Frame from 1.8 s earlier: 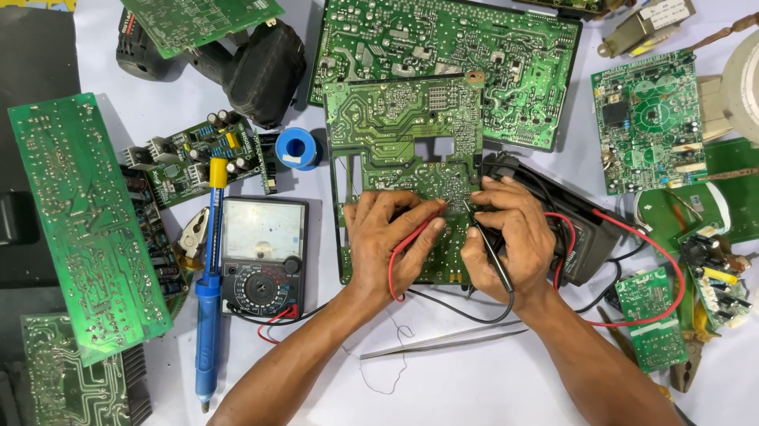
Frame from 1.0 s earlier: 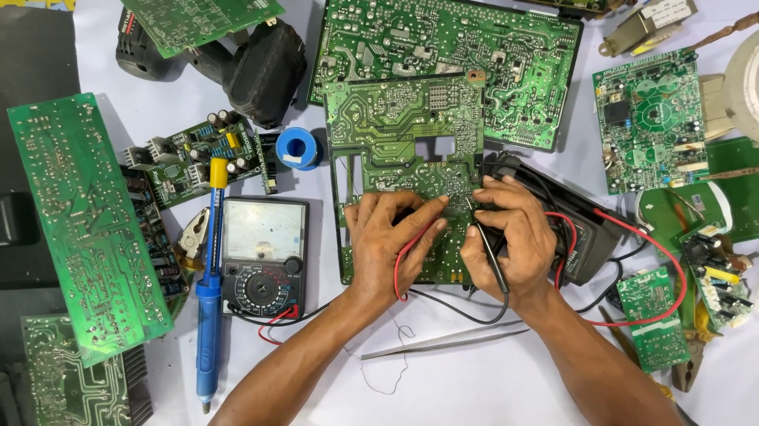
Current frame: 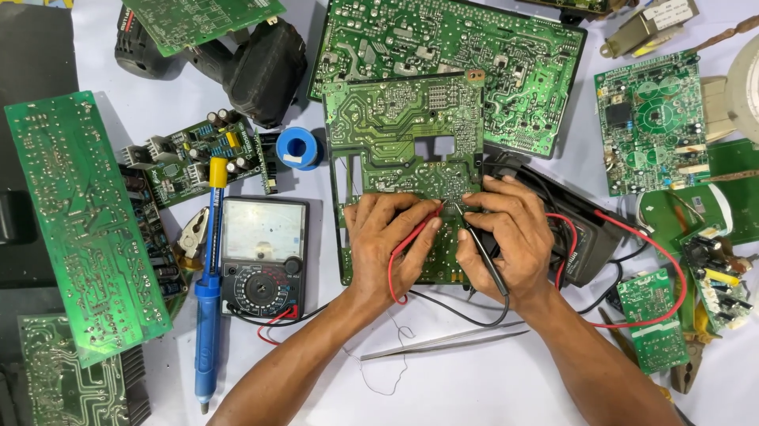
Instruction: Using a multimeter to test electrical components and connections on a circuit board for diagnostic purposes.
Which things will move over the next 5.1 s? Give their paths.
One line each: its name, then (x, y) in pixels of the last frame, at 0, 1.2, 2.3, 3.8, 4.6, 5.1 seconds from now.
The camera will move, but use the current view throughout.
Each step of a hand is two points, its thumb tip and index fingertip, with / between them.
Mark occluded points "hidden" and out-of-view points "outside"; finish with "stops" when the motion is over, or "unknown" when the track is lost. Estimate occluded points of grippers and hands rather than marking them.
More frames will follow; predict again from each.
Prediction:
black multimeter probe: (485, 256) (482, 248) (486, 246) (477, 241) stops
right hand: (460, 225)/(466, 222) (464, 217)/(467, 213) (461, 219)/(463, 213) (456, 214)/(459, 200) stops

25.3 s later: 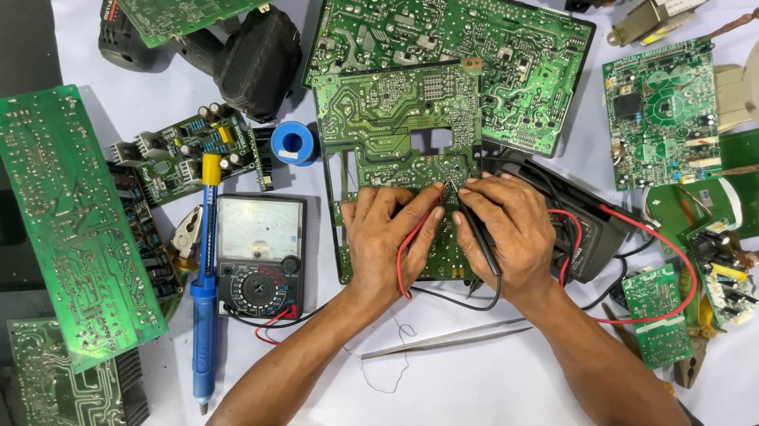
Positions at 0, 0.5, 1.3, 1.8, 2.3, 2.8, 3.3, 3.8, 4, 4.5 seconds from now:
red multimeter probe: (421, 221) (421, 221) (422, 213) (422, 211) (430, 207) (427, 206) (424, 208) stops
left hand: (439, 212)/(441, 190) (440, 214)/(441, 191) (440, 204)/(438, 180) (442, 202)/(439, 178) (448, 199)/(446, 175) (445, 196)/(445, 174) (443, 200)/(443, 180) (441, 197)/(442, 177) (441, 197)/(442, 177) (442, 202)/(443, 183)

